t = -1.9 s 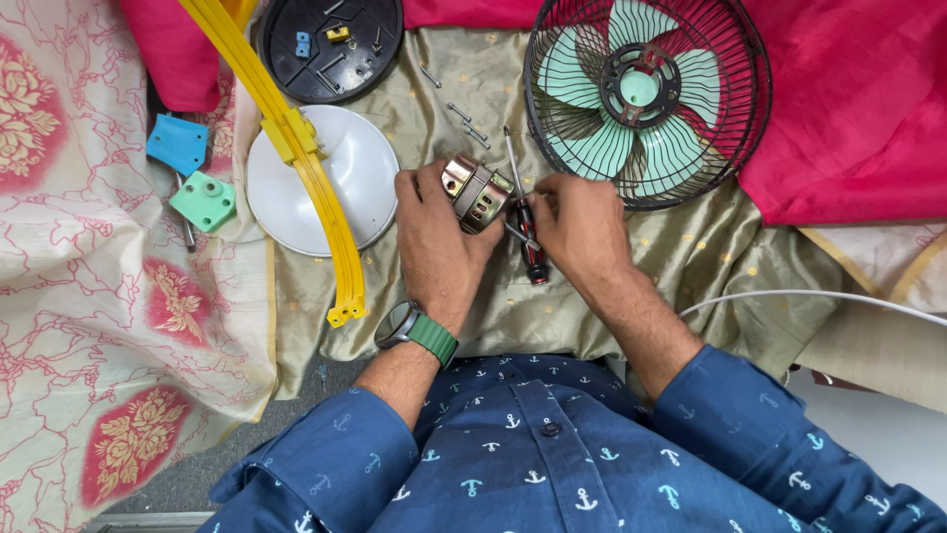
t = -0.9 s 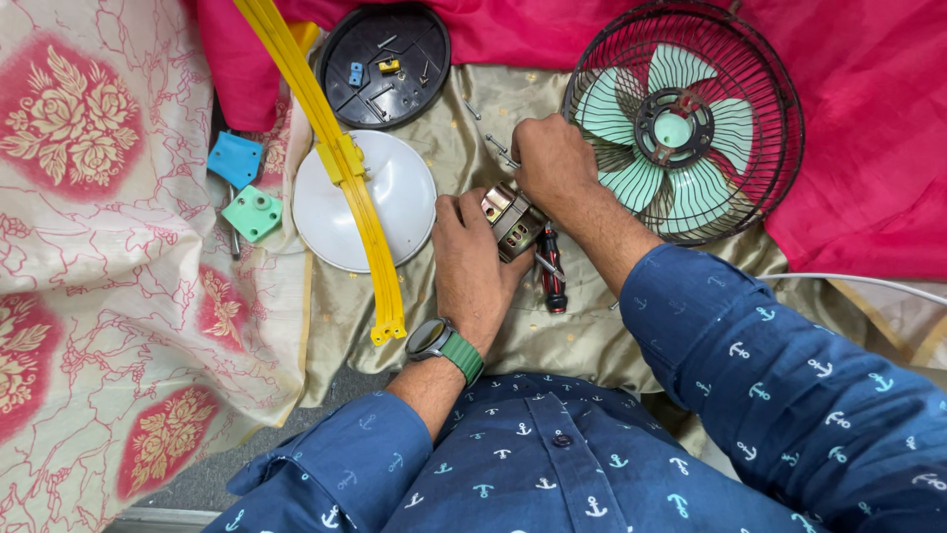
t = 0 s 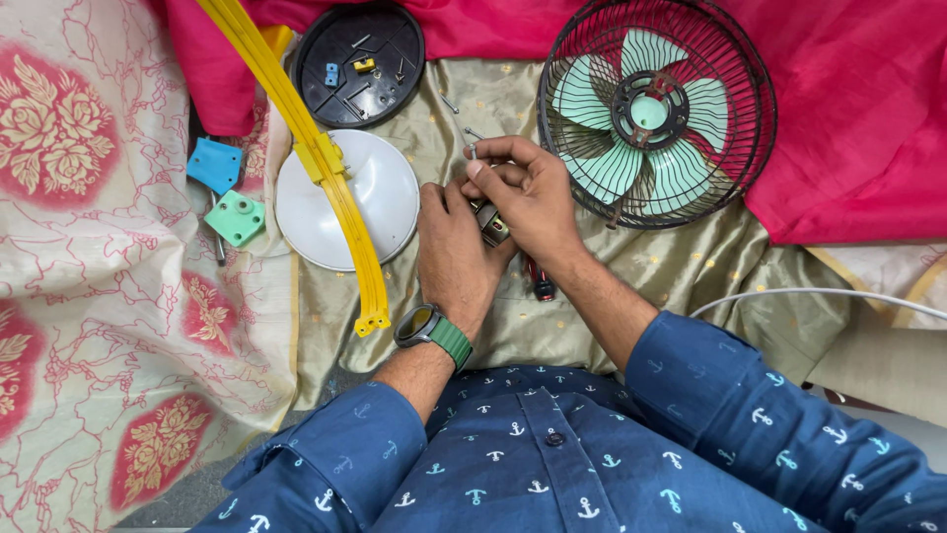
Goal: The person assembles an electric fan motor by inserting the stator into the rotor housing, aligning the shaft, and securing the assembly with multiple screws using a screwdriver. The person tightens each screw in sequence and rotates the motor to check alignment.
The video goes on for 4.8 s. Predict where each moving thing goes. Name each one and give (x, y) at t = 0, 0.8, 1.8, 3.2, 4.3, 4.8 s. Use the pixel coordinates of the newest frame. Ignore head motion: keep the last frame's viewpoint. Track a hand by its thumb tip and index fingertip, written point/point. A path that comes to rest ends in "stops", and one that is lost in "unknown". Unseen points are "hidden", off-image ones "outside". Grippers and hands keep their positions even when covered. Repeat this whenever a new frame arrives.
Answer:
metal fan motor: (490, 219) (491, 213) (498, 239) stops
long silver bolt: (473, 152) (500, 161) (508, 186) (521, 206) stops
left hand: (518, 236)/(464, 189) (500, 233)/(452, 167) (499, 175)/(491, 163) (489, 182)/(485, 174) stops
right hand: (472, 168)/(472, 154) (505, 168)/(501, 156) (522, 181)/(513, 181) (535, 219)/(534, 202) (532, 218)/(526, 201) (527, 213)/(530, 198)

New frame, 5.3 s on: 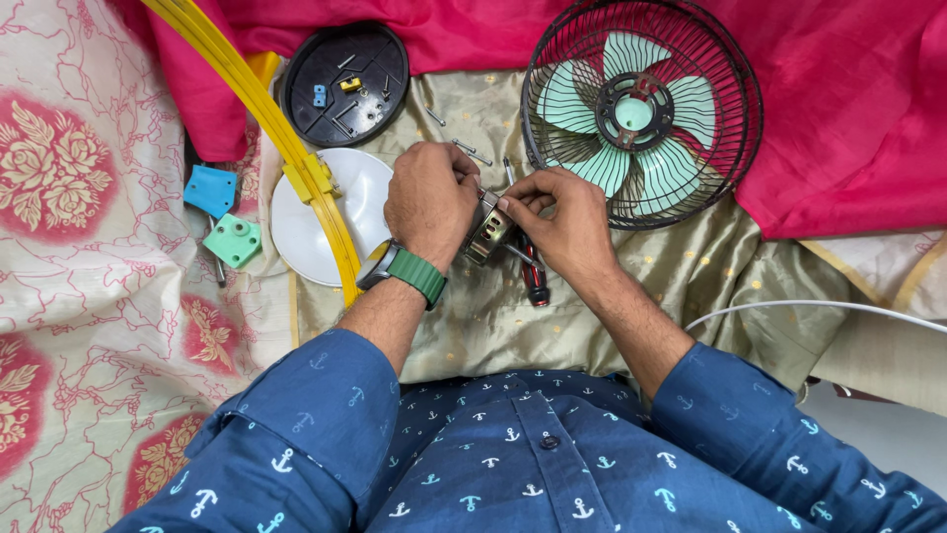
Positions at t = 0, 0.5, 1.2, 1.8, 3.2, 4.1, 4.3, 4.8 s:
left hand: (472, 180)/(471, 178) (469, 173)/(467, 168) (466, 183)/(467, 177) (463, 187)/(469, 179) (475, 202)/(476, 167) stops

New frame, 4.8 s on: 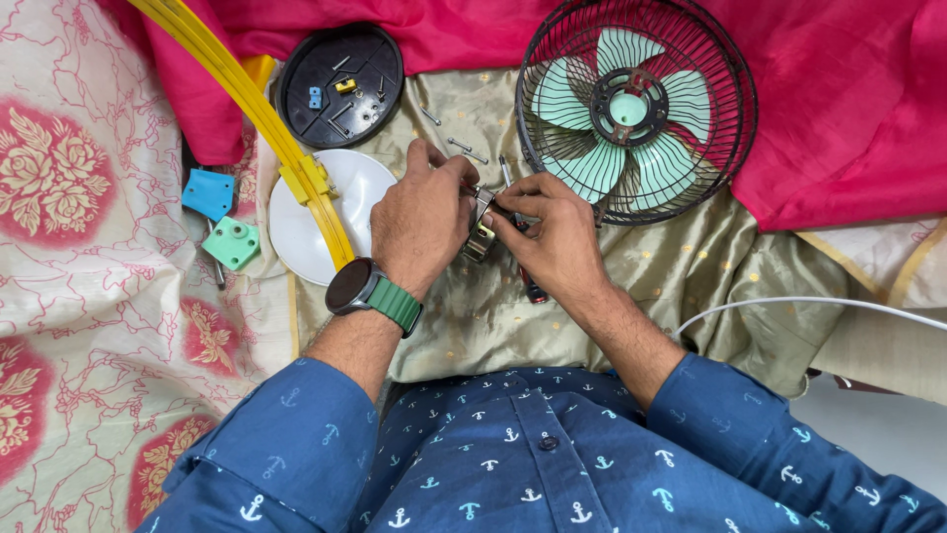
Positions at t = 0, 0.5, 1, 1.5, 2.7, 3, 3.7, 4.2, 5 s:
metal fan motor: (481, 225) (482, 221) (480, 208) (494, 215) (430, 212) (408, 203) (460, 217) (464, 219) (454, 226)
long silver bolt: (476, 157) (476, 157) (476, 157) (476, 157) (476, 157) (463, 156) (517, 197) (541, 198) (513, 197)
left hand: (469, 206)/(466, 183) (469, 201)/(478, 179) (484, 232)/(444, 201) (510, 253)/(456, 189) (420, 212)/(434, 210) (397, 209)/(419, 209) (462, 222)/(460, 220) (463, 217)/(439, 204) (453, 224)/(403, 215)
right hand: (491, 217)/(495, 194) (492, 216)/(494, 193) (496, 216)/(500, 196) (526, 225)/(528, 198) (496, 192)/(491, 164) (472, 173)/(467, 143) (521, 201)/(523, 189) (533, 209)/(543, 194) (513, 202)/(513, 187)

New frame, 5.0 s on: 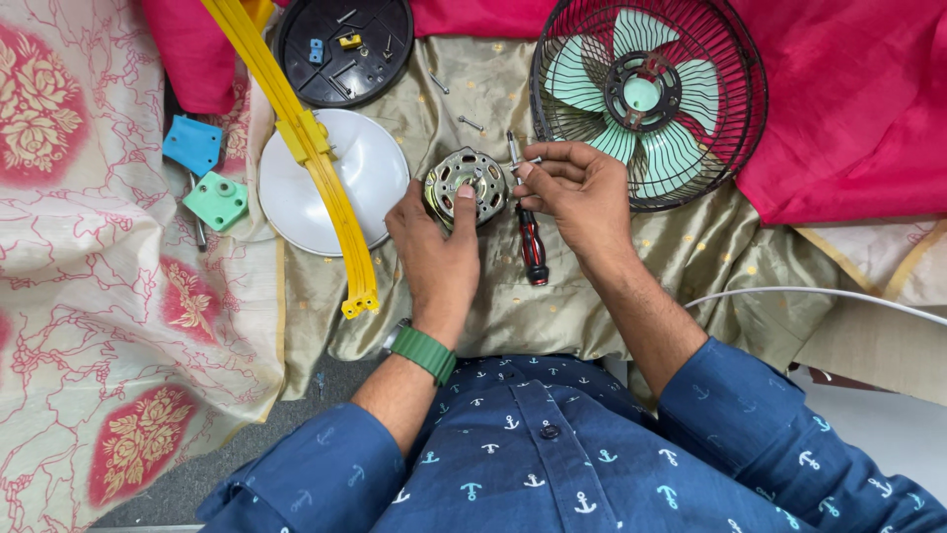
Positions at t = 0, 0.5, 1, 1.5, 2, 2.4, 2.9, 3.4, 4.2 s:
metal fan motor: (465, 188) (486, 195) (486, 195) (486, 195) (486, 195) (486, 195) (486, 195) (493, 196) (494, 200)
long silver bolt: (525, 164) (512, 153) (507, 149) (501, 161) (502, 163) (541, 168) (552, 177) (526, 202) (520, 206)
small silver nut: hidden hidden (497, 143) (498, 152) (496, 132) (474, 108) (472, 119) (471, 127) (471, 127)
left hand: (464, 186)/(411, 176) (505, 158)/(504, 140) (493, 137)/(488, 137) (497, 146)/(490, 142) (496, 134)/(472, 146) (470, 106)/(469, 94) (467, 128)/(478, 109) (472, 181)/(448, 178) (486, 188)/(454, 197)
right hand: (525, 168)/(525, 154) (528, 147)/(515, 150) (518, 160)/(508, 153) (512, 167)/(508, 163) (516, 174)/(512, 167) (553, 180)/(548, 170) (562, 190)/(557, 178) (546, 203)/(537, 199) (534, 205)/(523, 205)

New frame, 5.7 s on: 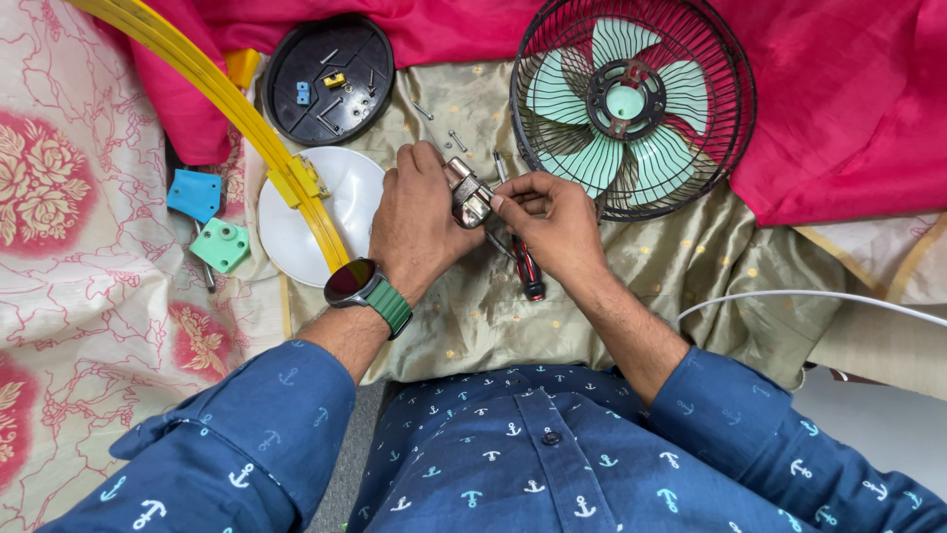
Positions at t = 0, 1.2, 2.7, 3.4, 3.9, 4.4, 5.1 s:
small silver nut: (448, 145) (448, 145) (448, 145) (448, 145) (448, 145) (453, 152) (460, 164)
left hand: (480, 226)/(432, 165) (467, 235)/(455, 164) (480, 249)/(445, 160) (450, 228)/(445, 170) (425, 168)/(436, 149) (450, 142)/(439, 130) (456, 159)/(447, 159)
right hand: (498, 205)/(501, 196) (496, 208)/(492, 193) (490, 195)/(496, 191) (467, 243)/(502, 161) (457, 243)/(501, 160) (460, 238)/(503, 155) (454, 241)/(502, 164)

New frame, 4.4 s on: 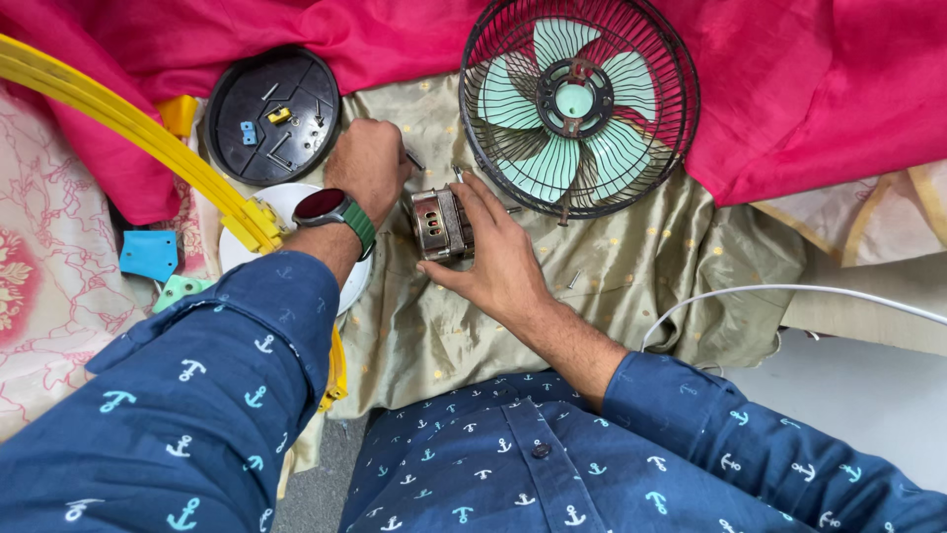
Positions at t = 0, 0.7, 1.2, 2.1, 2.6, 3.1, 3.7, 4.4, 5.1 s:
small silver nut: (407, 185) (415, 196) (422, 199) (417, 200) hidden hidden hidden hidden hidden
left hand: (406, 172)/(393, 162) (411, 191)/(402, 192) (421, 196)/(414, 201) (412, 204)/(408, 200) (429, 220)/(421, 192) (431, 223)/(414, 181) (417, 216)/(399, 162) (428, 241)/(424, 180) (423, 242)/(419, 171)

